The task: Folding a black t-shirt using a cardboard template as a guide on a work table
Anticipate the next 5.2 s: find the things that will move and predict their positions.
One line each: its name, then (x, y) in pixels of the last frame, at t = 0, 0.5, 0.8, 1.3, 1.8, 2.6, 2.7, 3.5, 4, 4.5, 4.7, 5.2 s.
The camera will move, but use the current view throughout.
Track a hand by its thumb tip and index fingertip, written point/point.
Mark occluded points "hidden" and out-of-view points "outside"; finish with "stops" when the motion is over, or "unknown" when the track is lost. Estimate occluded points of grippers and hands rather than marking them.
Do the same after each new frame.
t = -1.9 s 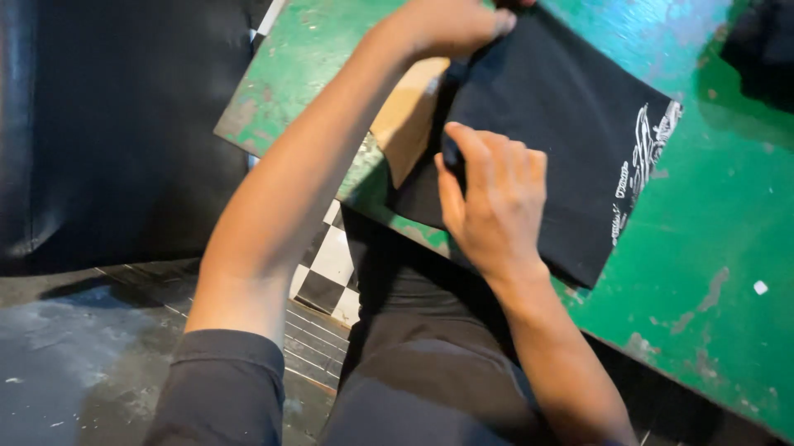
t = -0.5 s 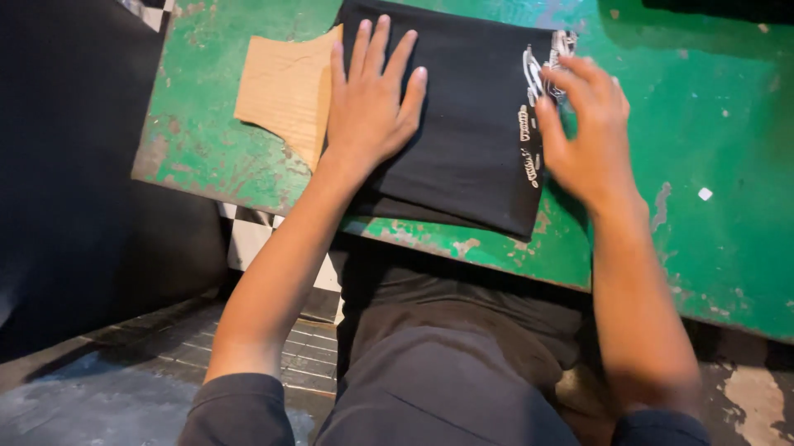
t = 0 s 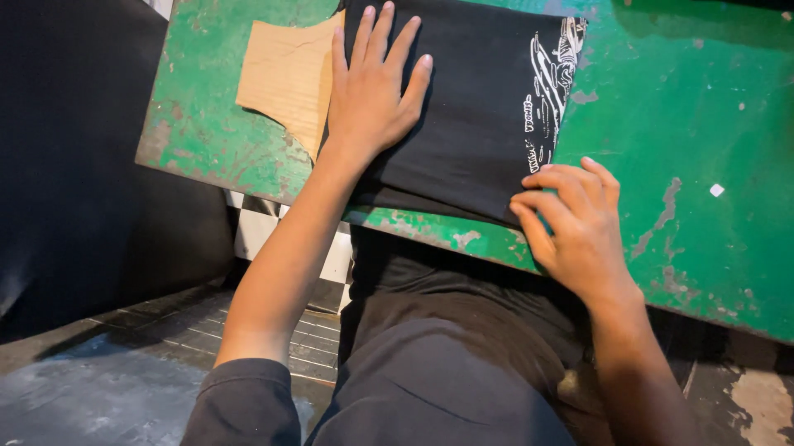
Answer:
cardboard folding template: (290, 77) (290, 77) (290, 77) (290, 77) (290, 77) (290, 77) (290, 77) (290, 77) (290, 77) (303, 111) (303, 109) (276, 71)
left hand: (427, 63)/(417, 18) (427, 62)/(416, 19) (428, 62)/(417, 19) (426, 63)/(416, 19) (424, 63)/(414, 20) (398, 52)/(409, 22) (401, 53)/(409, 23) (408, 59)/(413, 29) (406, 60)/(413, 30) (359, 12)/outside (367, 9)/outside (347, 105)/(326, 125)
right hand: (515, 203)/(518, 202) (510, 206)/(516, 203) (622, 158)/(614, 169) (500, 208)/(505, 201) (681, 169)/(787, 125) (496, 72)/(498, 82) (612, 42)/(596, 60) (625, 47)/(633, 30) (592, 78)/(568, 62) (559, 78)/(577, 74) (549, 85)/(586, 62) (555, 88)/(596, 51)

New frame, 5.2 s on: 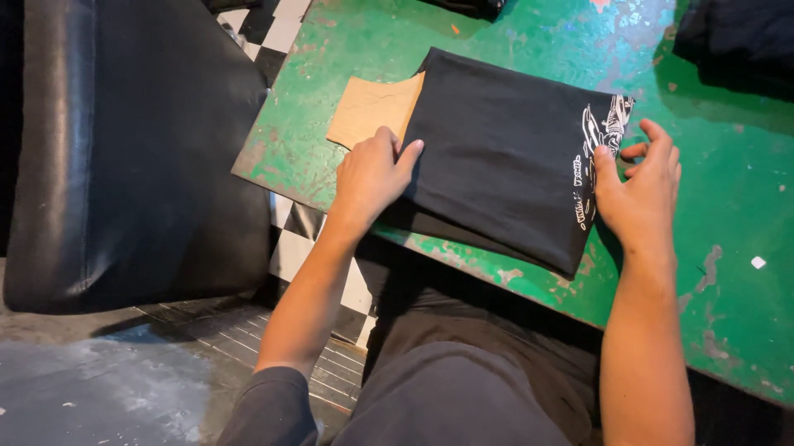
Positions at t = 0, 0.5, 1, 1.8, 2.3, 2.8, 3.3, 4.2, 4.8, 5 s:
black t-shirt with white print and hang tag: (506, 164) (498, 165) (496, 165) (492, 167) (496, 170) (576, 88) (559, 180) (551, 175) stops
cardboard folding template: (372, 111) (366, 119) (367, 117) (372, 167) (372, 138) (422, 85) (435, 116) (425, 115) stops
left hand: (417, 144)/(394, 159) (406, 152)/(389, 171) (405, 152)/(386, 164) (439, 114)/(404, 67) (436, 107)/(409, 101) (483, 35)/outside (437, 182)/(449, 184) (411, 150)/(428, 132) (434, 145)/(438, 132) (471, 139)/(470, 117)
right hand: (601, 151)/(641, 125) (601, 150)/(626, 131) (598, 150)/(613, 141) (592, 148)/(607, 159) (585, 169)/(580, 164) (667, 131)/(684, 113) (643, 231)/(631, 214) (550, 166)/(555, 165) unknown

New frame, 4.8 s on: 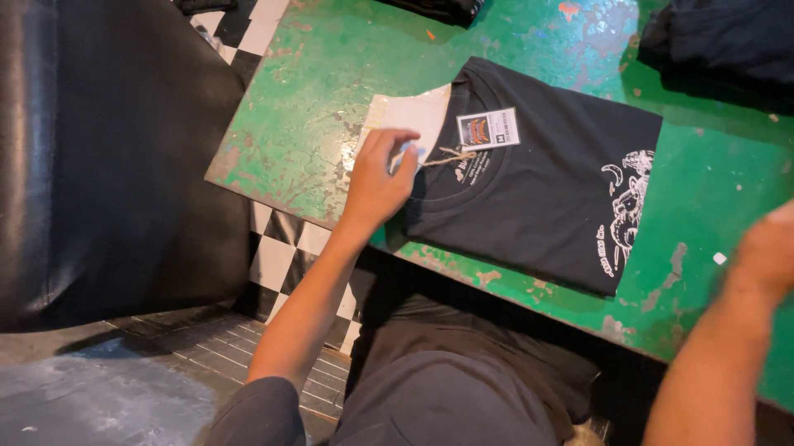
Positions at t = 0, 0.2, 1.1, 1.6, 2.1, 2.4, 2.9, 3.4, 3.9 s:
cardboard folding template: (407, 119) (407, 119) (407, 119) (407, 119) (433, 153) (431, 153) (406, 140) (406, 139) (435, 156)
left hand: (413, 150)/(417, 136) (450, 143)/(449, 122) (455, 147)/(456, 125) (453, 107)/(450, 87) (462, 60)/(452, 83) (456, 58)/(453, 77) (466, 62)/(459, 80) (465, 63)/(459, 79) (465, 58)/(462, 53)

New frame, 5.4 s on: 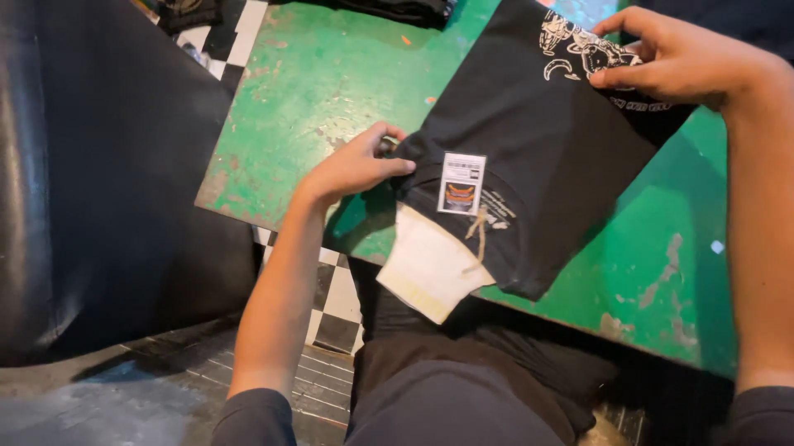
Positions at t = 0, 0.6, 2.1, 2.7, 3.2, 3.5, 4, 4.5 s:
black t-shirt with white print and hang tag: (540, 146) (527, 97) (538, 111) (525, 120) (511, 128) stops
cardboard folding template: (432, 263) (485, 241) (484, 239) (487, 239) (478, 255) (476, 266) (475, 252) (581, 140)
left hand: (412, 166)/(410, 148) (428, 158)/(418, 170) (446, 222)/(459, 198) (441, 233)/(454, 207) (433, 273)/(441, 241) (418, 296)/(421, 243) (395, 254)/(397, 232) (377, 160)/(366, 142)
right hand: (595, 79)/(592, 39) (564, 36)/outside (534, 254)/(522, 236) (553, 246)/(561, 193) (539, 273)/(514, 249) (534, 297)/(505, 275) (549, 291)/(521, 273) (648, 223)/(709, 249)

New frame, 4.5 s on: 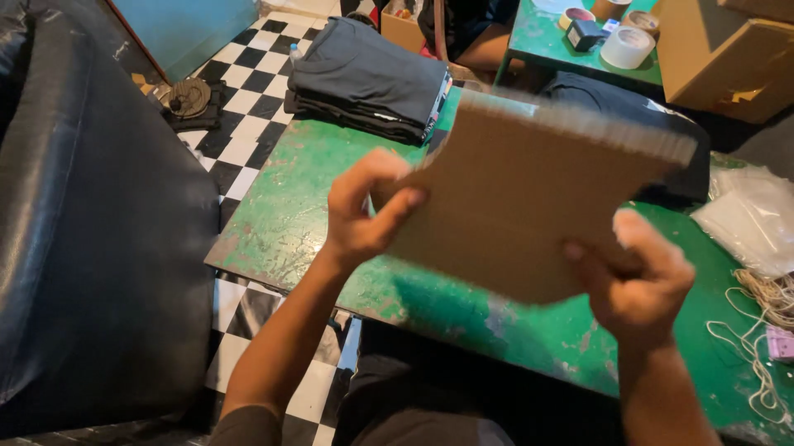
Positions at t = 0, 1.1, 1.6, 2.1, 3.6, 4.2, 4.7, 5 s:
black t-shirt with white print and hang tag: (482, 198) (482, 198) (487, 222) (538, 261) (584, 216) (623, 142) (631, 137) (613, 135)
cardboard folding template: (527, 198) (329, 199) (331, 217) (327, 201) stops
left hand: (417, 192)/(407, 185) (272, 181)/(270, 170) (276, 207)/(271, 200) (437, 218)/(427, 197) (529, 179)/(534, 172) (587, 82)/(574, 57) (593, 72)/(577, 47) (572, 86)/(570, 61)
right hand: (572, 246)/(608, 261) (538, 203)/(557, 198) (540, 228)/(552, 216) (612, 257)/(619, 247) (651, 222)/(668, 194) (697, 136)/(719, 124) (715, 125)/(731, 113) (653, 105)/(666, 89)

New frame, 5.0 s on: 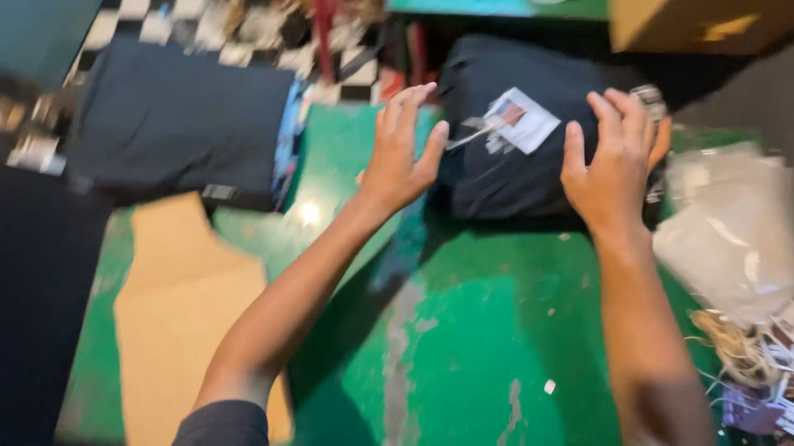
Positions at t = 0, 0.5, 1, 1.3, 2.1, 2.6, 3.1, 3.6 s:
cardboard folding template: (186, 322) (213, 335) (384, 352) (474, 360) (404, 302) (364, 226) (376, 176) (364, 163)
left hand: (441, 128)/(431, 87) (211, 319)/(192, 292) (350, 395)/(341, 353) (419, 406)/(427, 386) (372, 222)/(348, 207) (340, 242)/(335, 216) (344, 221)/(342, 196) (312, 240)/(313, 229)
right hand: (567, 133)/(584, 103) (273, 384)/(257, 356) (429, 332)/(434, 294) (527, 340)/(577, 310) (477, 387)/(501, 338) (410, 350)/(426, 305) (420, 296)/(420, 271) (412, 269)/(416, 244)

